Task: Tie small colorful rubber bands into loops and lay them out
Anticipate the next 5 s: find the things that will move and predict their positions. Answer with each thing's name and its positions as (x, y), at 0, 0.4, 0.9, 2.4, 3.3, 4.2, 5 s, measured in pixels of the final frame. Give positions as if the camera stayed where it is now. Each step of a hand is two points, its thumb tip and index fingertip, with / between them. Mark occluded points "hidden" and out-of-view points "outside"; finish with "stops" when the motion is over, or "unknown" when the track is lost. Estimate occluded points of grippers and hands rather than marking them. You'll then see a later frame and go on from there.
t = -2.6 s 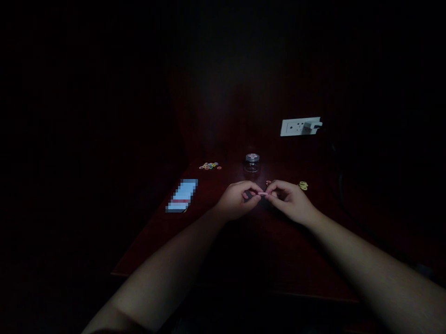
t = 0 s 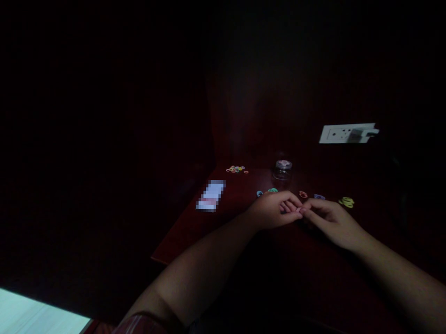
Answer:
left hand: (304, 217)/(302, 209) (302, 217)/(301, 210) (297, 206)/(295, 200) (300, 212)/(297, 207) (297, 208)/(296, 206) stops
right hand: (300, 212)/(304, 220) (299, 210)/(306, 222) (300, 211)/(302, 215) (302, 208)/(299, 210) (303, 209)/(301, 213) (316, 197)/(316, 201) (320, 195)/(321, 207)

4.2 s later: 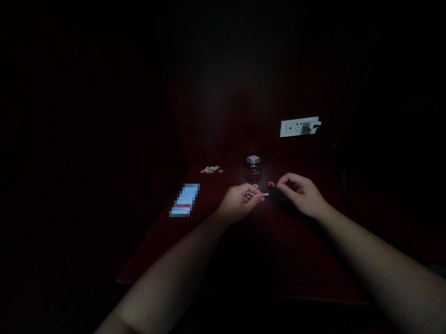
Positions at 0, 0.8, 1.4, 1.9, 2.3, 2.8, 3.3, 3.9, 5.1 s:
right hand: (277, 184)/(279, 188) (279, 182)/(283, 193) (270, 190)/(276, 202) (270, 194)/(275, 202) (267, 198)/(269, 203) (268, 195)/(271, 199) (268, 196)/(273, 201) (268, 198)/(268, 200) (266, 203)/(269, 207)

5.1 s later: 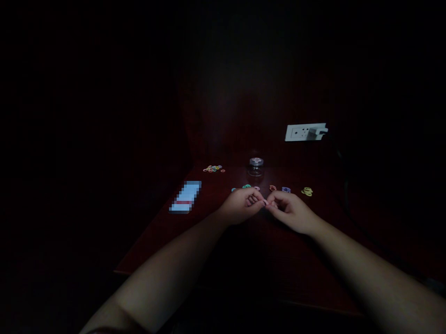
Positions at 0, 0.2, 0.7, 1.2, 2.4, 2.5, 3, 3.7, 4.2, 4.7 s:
small pink rubber band: (266, 202) (265, 204) (268, 200) (265, 201) (264, 200) (264, 198) (260, 192) stops
left hand: (266, 204)/(264, 204) (265, 205)/(263, 205) (265, 205)/(262, 206) (267, 205)/(263, 206) (264, 201)/(262, 200) (263, 198)/(261, 197) (258, 194)/(258, 192) stops
right hand: (266, 207)/(269, 211) (266, 209)/(271, 212) (274, 196)/(279, 201) (267, 204)/(265, 205) (266, 206)/(266, 205) (266, 205)/(264, 202) (259, 195)/(261, 196) (261, 201)/(261, 200) (261, 199)/(263, 200) (262, 198)/(266, 200)

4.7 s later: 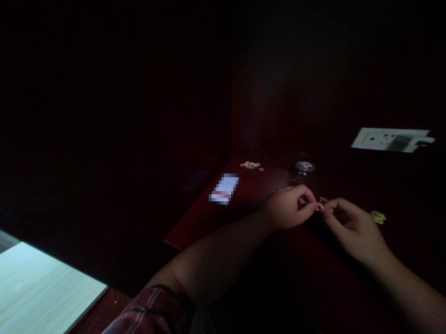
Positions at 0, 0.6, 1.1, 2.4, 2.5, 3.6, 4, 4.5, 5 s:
right hand: (319, 211)/(323, 214) (319, 209)/(321, 209) (323, 206)/(324, 209) (326, 208)/(330, 211) (326, 209)/(329, 211) (326, 206)/(326, 210) (331, 204)/(329, 208) (324, 208)/(321, 210) (327, 206)/(326, 211)

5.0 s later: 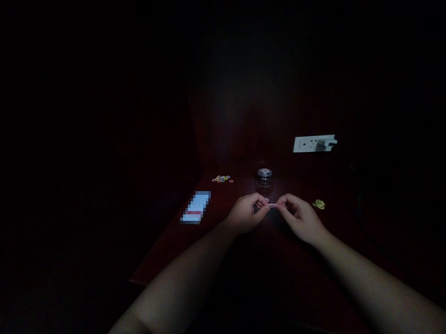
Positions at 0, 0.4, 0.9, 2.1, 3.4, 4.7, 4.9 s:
right hand: (276, 205)/(277, 209) (276, 206)/(278, 209) (275, 207)/(275, 212) (277, 207)/(277, 207) (271, 216)/(275, 224) (273, 211)/(275, 218) (272, 213)/(276, 220)

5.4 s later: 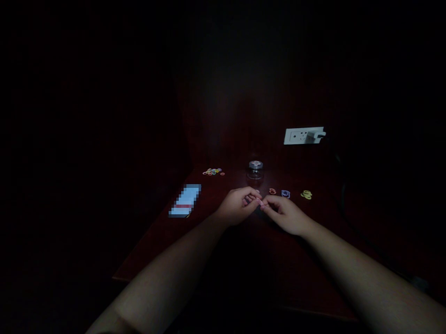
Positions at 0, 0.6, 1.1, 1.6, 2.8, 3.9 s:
right hand: (260, 206)/(265, 213) (263, 202)/(264, 209) (262, 202)/(268, 211) (260, 200)/(264, 208) (260, 200)/(261, 205) (262, 199)/(260, 205)

